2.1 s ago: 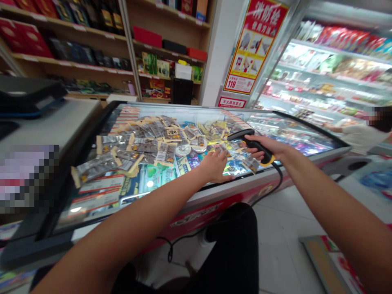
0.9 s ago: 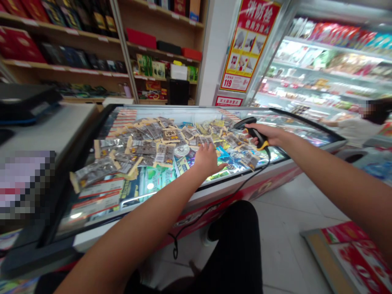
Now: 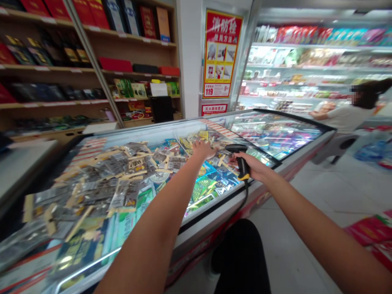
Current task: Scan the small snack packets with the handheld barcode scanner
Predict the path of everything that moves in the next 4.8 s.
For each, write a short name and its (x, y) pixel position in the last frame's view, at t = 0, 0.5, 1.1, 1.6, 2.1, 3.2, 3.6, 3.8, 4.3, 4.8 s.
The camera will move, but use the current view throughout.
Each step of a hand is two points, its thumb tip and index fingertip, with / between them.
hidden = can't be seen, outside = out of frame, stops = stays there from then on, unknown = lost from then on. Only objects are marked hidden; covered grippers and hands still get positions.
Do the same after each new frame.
black and yellow barcode scanner: (241, 158) (234, 153) (230, 131) (230, 133) (216, 134) (247, 124) (251, 134) (248, 133) (244, 132) (224, 131)
left hand: (219, 146)/(209, 142) (220, 157)/(205, 151) (171, 171)/(172, 167) (192, 162)/(186, 158) (178, 143)/(174, 142) (168, 151)/(168, 145) (224, 177)/(225, 164) (213, 169)/(213, 162) (202, 164)/(195, 156) (174, 141)/(170, 136)
right hand: (235, 156)/(234, 157) (227, 153)/(227, 154) (226, 129)/(227, 128) (230, 125)/(228, 128) (217, 130)/(213, 136) (253, 128)/(249, 127) (259, 130)/(253, 129) (256, 128)/(249, 131) (250, 124)/(245, 129) (223, 132)/(217, 131)

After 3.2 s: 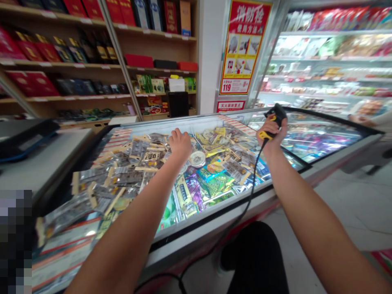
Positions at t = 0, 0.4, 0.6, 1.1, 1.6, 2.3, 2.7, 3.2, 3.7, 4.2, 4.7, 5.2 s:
black and yellow barcode scanner: (274, 119) (278, 130) (275, 130) (271, 128) (251, 126) (219, 143) (220, 140) (229, 132) (229, 130) (220, 143) (224, 136) (237, 125)
small clear snack packet: hidden hidden hidden hidden (201, 140) (195, 139) (193, 137) hidden hidden hidden hidden hidden
small clear snack packet: hidden hidden hidden hidden hidden hidden hidden hidden (206, 139) (174, 138) (176, 135) hidden
left hand: (189, 143)/(189, 137) (245, 173)/(247, 161) (233, 164)/(233, 158) (222, 158)/(214, 150) (196, 134)/(192, 128) (188, 131)/(188, 128) (184, 129)/(185, 125) (206, 152)/(208, 147) (202, 137)/(204, 139) (176, 132)/(178, 134) (164, 127)/(166, 128) (217, 146)/(214, 137)
right hand: (281, 124)/(276, 123) (288, 127)/(281, 125) (285, 124)/(277, 127) (279, 120)/(272, 125) (249, 126)/(242, 125) (221, 156)/(220, 151) (221, 151)/(221, 147) (229, 142)/(231, 139) (229, 142)/(228, 138) (223, 154)/(222, 150) (226, 147)/(226, 144) (235, 135)/(237, 134)

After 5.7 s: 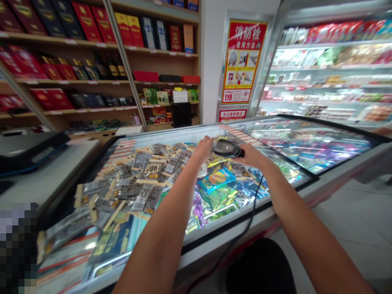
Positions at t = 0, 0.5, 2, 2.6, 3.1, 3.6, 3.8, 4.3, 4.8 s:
black and yellow barcode scanner: (228, 149) (228, 150) (233, 144) (249, 134) (254, 131) (241, 136) (217, 145) (149, 170) (163, 166)
small clear snack packet: hidden hidden hidden hidden hidden hidden (155, 148) (140, 155) (141, 158)
left hand: (211, 153)/(215, 140) (210, 151)/(213, 134) (212, 146)/(208, 141) (206, 147)/(203, 133) (238, 158)/(238, 150) unknown
right hand: (231, 159)/(232, 157) (231, 160)/(230, 157) (233, 154)/(233, 151) (244, 141)/(247, 146) (248, 138)/(250, 144) (238, 144)/(242, 148) (216, 150)/(221, 152) (166, 167)/(175, 170) (177, 164)/(183, 167)

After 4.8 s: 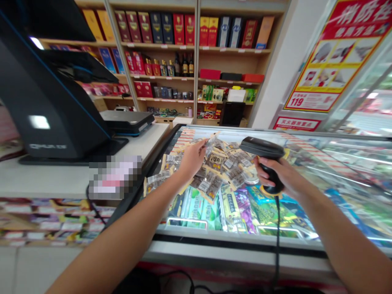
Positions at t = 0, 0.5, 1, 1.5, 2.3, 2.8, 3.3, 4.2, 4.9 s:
black and yellow barcode scanner: (267, 158) (281, 162) (298, 165) (294, 166) stops
pile of brown snack packets: (203, 169) (203, 169) (203, 169) (203, 168) (205, 169) (204, 171) (197, 170) (202, 169) (211, 172)
left hand: (205, 149)/(210, 145) (198, 154)/(199, 151) (201, 155)/(202, 144) (188, 170)/(171, 154) (190, 156)/(182, 144) (204, 171)/(199, 157) (223, 243)/(237, 200) (224, 225)/(227, 206) (206, 135)/(188, 100)
right hand: (256, 160)/(256, 165) (270, 166)/(278, 169) (285, 168)/(297, 173) (254, 148)/(257, 143) (223, 153)/(228, 144) (210, 139)/(213, 137) (200, 144)/(202, 143) (232, 178)/(239, 162) (241, 139)/(267, 100)

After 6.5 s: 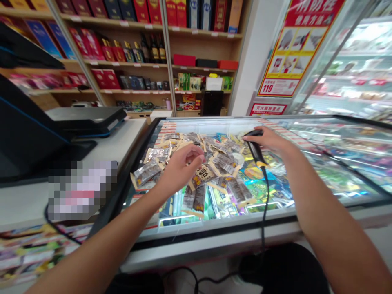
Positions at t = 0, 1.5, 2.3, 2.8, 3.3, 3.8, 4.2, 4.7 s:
black and yellow barcode scanner: hidden (197, 146) (201, 151) (199, 148) (205, 155) (218, 169) (218, 168) (215, 163)
small clear snack packet: hidden (237, 132) (234, 133) (250, 139) hidden hidden hidden hidden
small clear snack packet: hidden hidden hidden hidden hidden (232, 137) (232, 137) (259, 141)
left hand: (206, 157)/(204, 157) (195, 141)/(204, 148) (201, 148)/(208, 153) (201, 145)/(206, 152) (213, 158)/(209, 159) (225, 179)/(214, 180) (225, 177)/(214, 180) (222, 171)/(209, 175)

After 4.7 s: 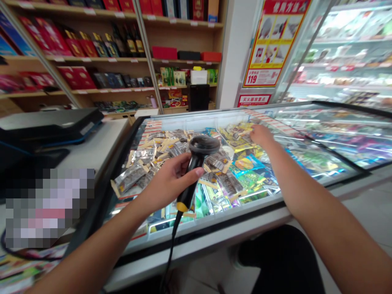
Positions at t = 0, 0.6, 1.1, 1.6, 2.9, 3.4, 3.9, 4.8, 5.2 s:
black and yellow barcode scanner: (198, 161) (195, 163) (201, 167) (205, 167) (195, 160) (197, 161) (194, 160) (190, 158) (188, 155)
small clear snack packet: hidden (220, 145) (226, 129) (227, 130) (240, 130) hidden hidden hidden hidden
left hand: (207, 169)/(195, 174) (206, 167)/(201, 171) (209, 172)/(200, 177) (213, 176)/(204, 180) (208, 165)/(198, 171) (206, 163)/(200, 172) (195, 153)/(198, 173) (194, 152)/(195, 167) (191, 150)/(192, 166)
right hand: (247, 131)/(248, 130) (215, 150)/(220, 146) (218, 125)/(226, 123) (219, 124)/(226, 122) (233, 136)/(243, 127) unknown

